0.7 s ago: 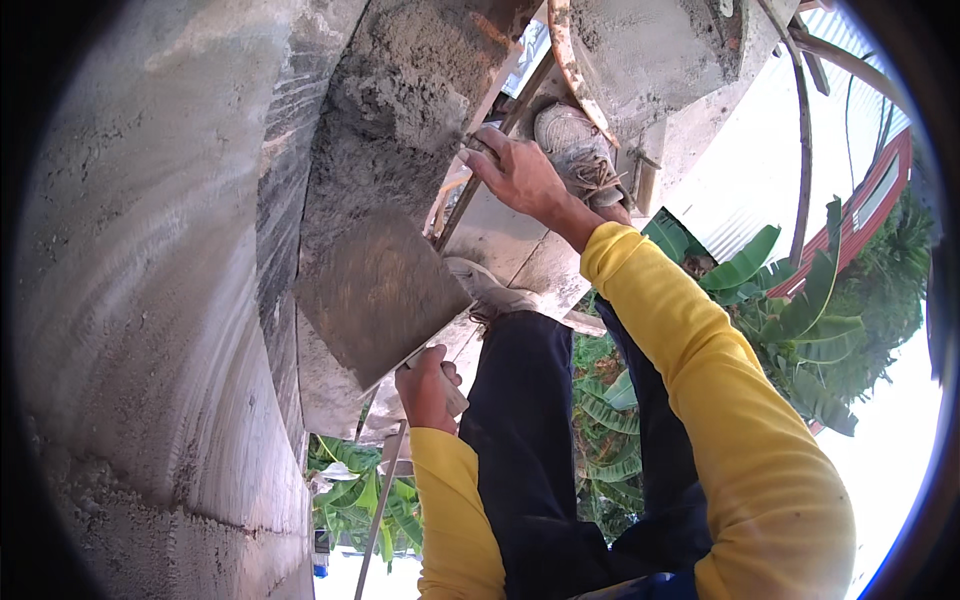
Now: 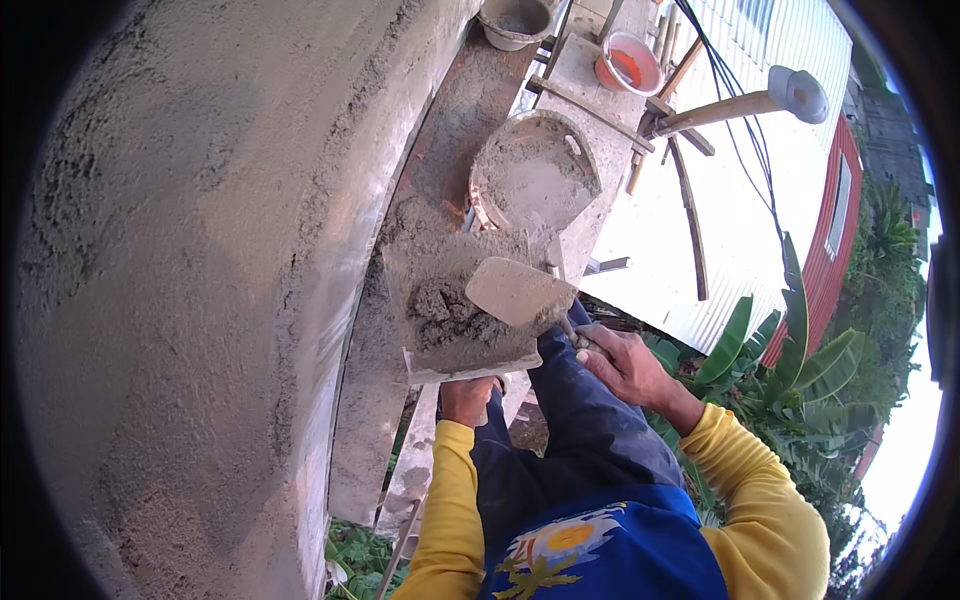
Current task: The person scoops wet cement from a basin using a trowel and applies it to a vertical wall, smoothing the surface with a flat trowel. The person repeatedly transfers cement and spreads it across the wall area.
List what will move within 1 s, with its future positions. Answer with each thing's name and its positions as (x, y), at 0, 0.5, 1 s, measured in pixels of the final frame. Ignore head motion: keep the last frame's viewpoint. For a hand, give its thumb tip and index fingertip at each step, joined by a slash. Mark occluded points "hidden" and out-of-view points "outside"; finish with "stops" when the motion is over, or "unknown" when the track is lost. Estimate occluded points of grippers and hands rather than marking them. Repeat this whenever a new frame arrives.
square flat metal trowel (mortar hawk): (458, 304) (477, 299) (401, 281)
rounded-blade mason's trowel: (528, 298) (608, 333) hidden
left hand: (490, 369)/(489, 376) (493, 415)/(491, 394) (436, 395)/(430, 399)
right hand: (581, 351)/(580, 326) (669, 395)/(657, 370) unknown

